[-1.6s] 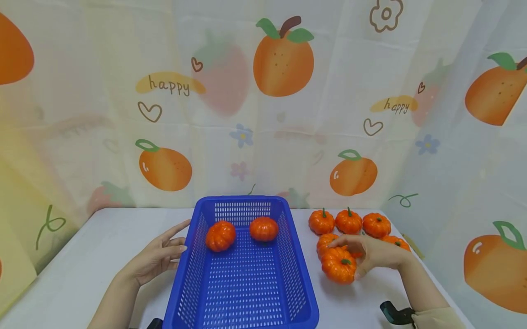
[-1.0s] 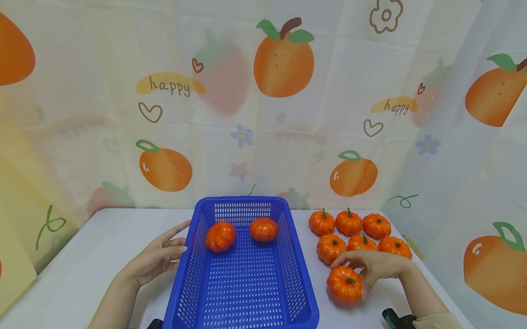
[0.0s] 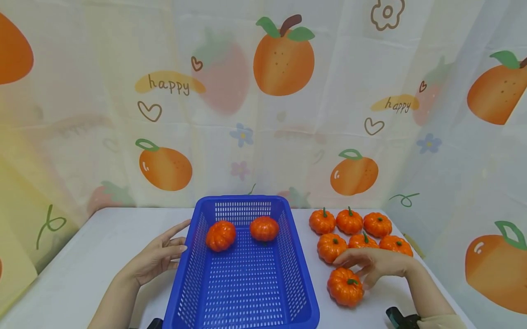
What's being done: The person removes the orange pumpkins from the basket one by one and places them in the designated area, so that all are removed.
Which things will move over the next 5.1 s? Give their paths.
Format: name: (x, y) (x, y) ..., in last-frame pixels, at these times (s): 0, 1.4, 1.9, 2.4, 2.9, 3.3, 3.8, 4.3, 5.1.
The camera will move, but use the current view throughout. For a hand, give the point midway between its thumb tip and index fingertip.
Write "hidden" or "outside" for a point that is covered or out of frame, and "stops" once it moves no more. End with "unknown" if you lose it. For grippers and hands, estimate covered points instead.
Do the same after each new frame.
small orange pumpkin: (264, 228) (264, 228) (264, 228) (264, 228) (258, 230) (256, 235) (256, 240) (256, 226) (261, 206)
right hand: (343, 273) (289, 217) (262, 214) (249, 220) (245, 232) (246, 238) (246, 242) (246, 226) (250, 205)

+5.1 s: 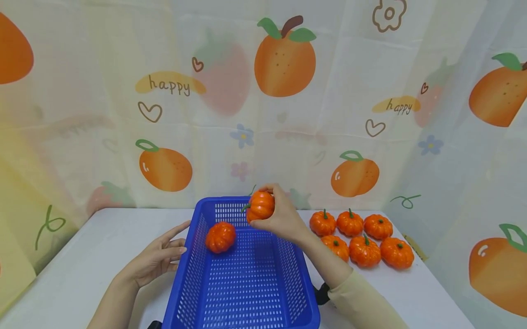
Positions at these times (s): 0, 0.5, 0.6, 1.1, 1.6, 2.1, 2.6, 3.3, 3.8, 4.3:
small orange pumpkin: (261, 207) (280, 202) (286, 199) (316, 192) (344, 197) (369, 213) (380, 240) (386, 275) (383, 286) (385, 285)
right hand: (250, 206) (270, 199) (277, 196) (309, 187) (337, 192) (362, 208) (374, 235) (380, 270) (377, 280) (380, 279)

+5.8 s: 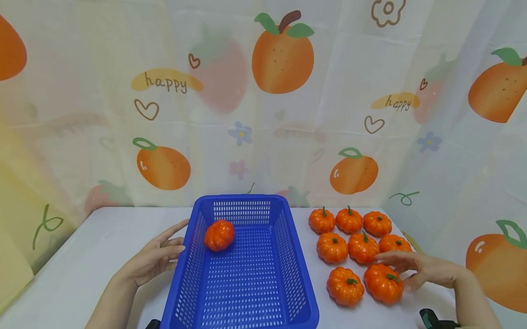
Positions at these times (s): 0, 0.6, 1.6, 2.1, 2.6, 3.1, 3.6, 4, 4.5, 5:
small orange pumpkin: (219, 235) (219, 235) (219, 235) (219, 235) (219, 235) (219, 235) (220, 240) (222, 242) (222, 229) (227, 195)
right hand: (383, 269) (367, 246) (271, 178) (230, 187) (216, 212) (212, 227) (215, 235) (216, 239) (212, 223) (219, 191)

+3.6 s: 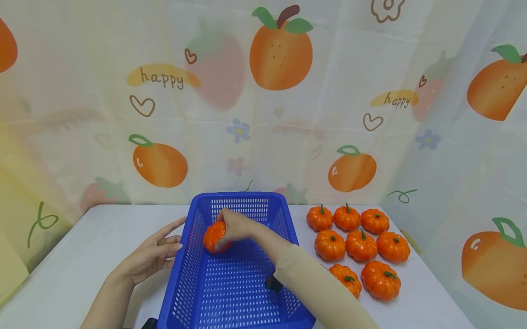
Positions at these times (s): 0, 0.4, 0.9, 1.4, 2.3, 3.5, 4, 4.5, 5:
small orange pumpkin: (217, 238) (220, 240) (219, 227) (224, 193) (289, 175) (405, 203) (419, 225) (421, 248) (423, 268)
right hand: (213, 233) (214, 237) (209, 221) (216, 189) (285, 170) (404, 200) (419, 225) unknown

